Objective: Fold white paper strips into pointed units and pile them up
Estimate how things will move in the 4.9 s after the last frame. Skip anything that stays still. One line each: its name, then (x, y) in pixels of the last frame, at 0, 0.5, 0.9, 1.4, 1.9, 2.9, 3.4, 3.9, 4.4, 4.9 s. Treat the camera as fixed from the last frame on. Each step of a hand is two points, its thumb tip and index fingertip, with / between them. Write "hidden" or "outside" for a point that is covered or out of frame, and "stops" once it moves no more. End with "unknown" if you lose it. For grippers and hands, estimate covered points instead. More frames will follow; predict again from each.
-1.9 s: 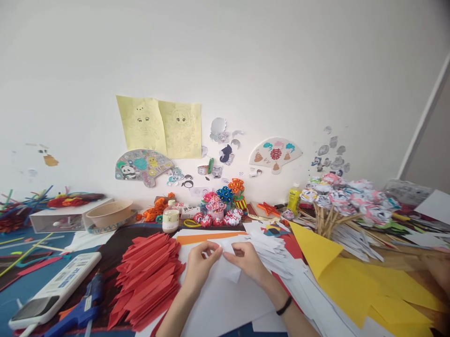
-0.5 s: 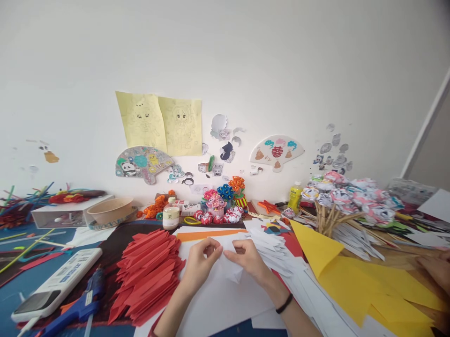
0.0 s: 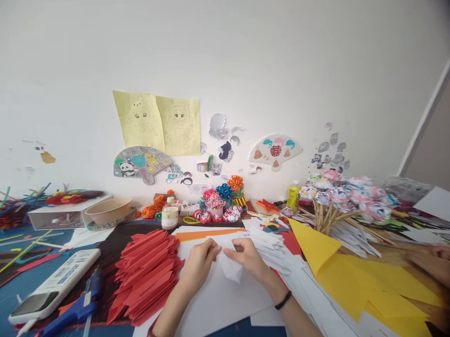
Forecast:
white folded paper strip: (230, 264) (223, 234) (224, 234) (225, 235) (225, 232) (229, 234) stops
left hand: (220, 246)/(220, 254) (217, 239)/(214, 243) (226, 248)/(224, 252) (218, 250)/(227, 253) (220, 243)/(218, 240) (221, 243)/(219, 251) (224, 244)/(223, 252) (223, 244)/(222, 253) stops
right hand: (224, 250)/(243, 252) (229, 239)/(228, 233) (229, 240)/(228, 249) (229, 241)/(233, 251) (226, 245)/(223, 243) (226, 245)/(222, 247) (228, 241)/(226, 244) (228, 244)/(226, 247) stops

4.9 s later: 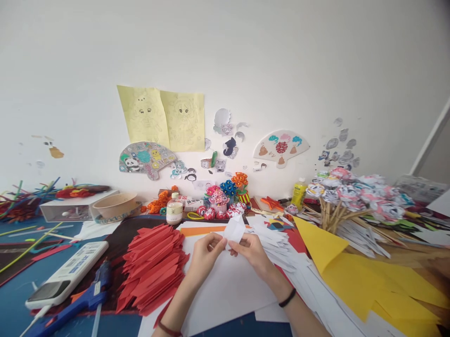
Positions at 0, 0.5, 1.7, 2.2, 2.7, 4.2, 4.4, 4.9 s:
white folded paper strip: (234, 230) (236, 230) (230, 253) (234, 264) stops
left hand: (226, 239)/(225, 247) (229, 242)/(230, 254) (224, 254)/(221, 255) (223, 265)/(226, 265) (223, 261)/(227, 267) (229, 270)/(228, 273) (223, 270)/(228, 273) (228, 263)/(228, 263)
right hand: (231, 242)/(228, 245) (233, 239)/(233, 245) (238, 248)/(238, 246) (244, 264)/(244, 264) (244, 263)/(244, 266) (243, 265)/(244, 272) (250, 266)/(243, 272) (246, 263)/(239, 265)

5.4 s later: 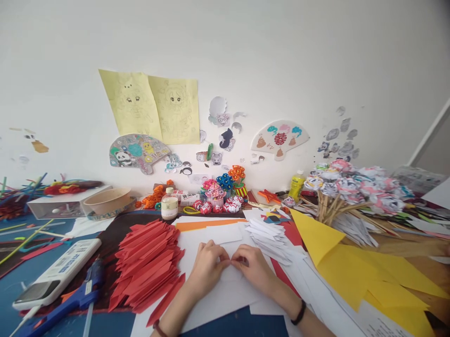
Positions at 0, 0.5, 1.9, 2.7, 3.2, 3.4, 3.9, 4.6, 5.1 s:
white folded paper strip: (231, 258) (231, 262) (227, 253) (226, 253) stops
left hand: (229, 260)/(230, 264) (225, 259)/(227, 262) (216, 260)/(217, 266) (214, 257)/(214, 264) (214, 257)/(214, 264) (213, 257)/(214, 265) (212, 258)/(215, 256) (221, 262)/(234, 261) (208, 267)/(226, 262)
right hand: (233, 261)/(233, 265) (238, 256)/(236, 259) (238, 257)/(237, 265) (236, 254)/(237, 260) (237, 255)/(236, 259) (237, 256)/(236, 259) (240, 257)/(242, 253) (237, 258)/(239, 250) (240, 259)/(241, 248)

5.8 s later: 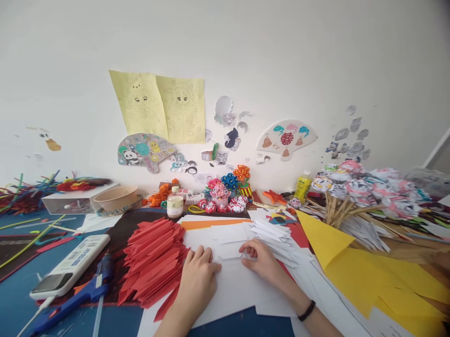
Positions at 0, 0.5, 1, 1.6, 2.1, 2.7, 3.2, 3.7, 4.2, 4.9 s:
white folded paper strip: (228, 253) (234, 251) (235, 252) (235, 254) (235, 256) (237, 254) (238, 258) (237, 258) (237, 253) (238, 247)
left hand: (211, 267)/(219, 275) (226, 252)/(228, 252) (226, 252)/(229, 254) (229, 256)/(231, 259) (226, 265)/(226, 270) (230, 259)/(228, 264) (232, 257)/(229, 262) (229, 254)/(227, 259) (226, 252)/(225, 258) (219, 244)/(221, 252)
right hand: (248, 260)/(243, 253) (246, 261)/(241, 254) (248, 258)/(243, 256) (245, 259)/(241, 258) (245, 260)/(240, 265) (245, 257)/(245, 263) (252, 259)/(250, 266) (251, 255)/(248, 262) (253, 251)/(251, 258) (252, 248)/(248, 249)

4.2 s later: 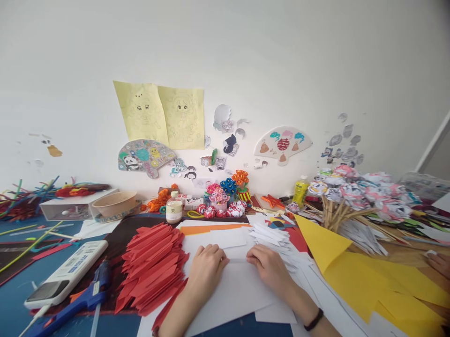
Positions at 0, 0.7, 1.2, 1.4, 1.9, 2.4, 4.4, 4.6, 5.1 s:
white folded paper strip: (236, 257) (237, 251) (264, 235) (270, 230) stops
left hand: (225, 257)/(224, 263) (218, 249)/(220, 256) (215, 246)/(219, 252) (218, 249)/(222, 254) (220, 250)/(222, 258) (221, 253)/(224, 260) (219, 251)/(219, 252) (212, 250)/(217, 254) (213, 246)/(217, 250)
right hand: (252, 255)/(250, 263) (251, 252)/(247, 253) (271, 236)/(267, 229) (280, 231)/(278, 227) (282, 228)/(282, 227) (281, 230)/(284, 226) unknown

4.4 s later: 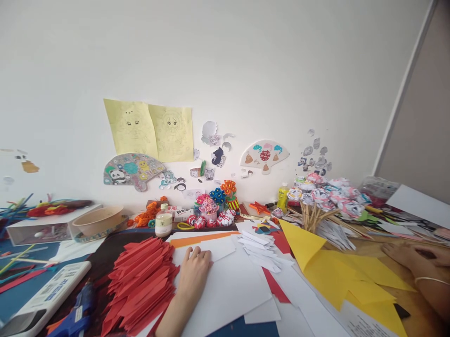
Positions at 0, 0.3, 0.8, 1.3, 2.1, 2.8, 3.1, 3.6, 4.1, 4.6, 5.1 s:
white paper strip: (217, 250) (214, 249) (219, 248) (227, 236) (219, 246) (223, 244) (223, 247) (216, 265) (215, 266) (214, 267) (213, 269)
left hand: (209, 260)/(210, 260) (203, 259)/(208, 263) (204, 255)/(207, 258) (216, 243)/(220, 250) (210, 249)/(211, 246) (209, 258)/(223, 242) (217, 258)/(225, 244) (218, 246)/(220, 251) (215, 245)/(216, 255) (213, 245)/(215, 257) (213, 245)/(213, 258)

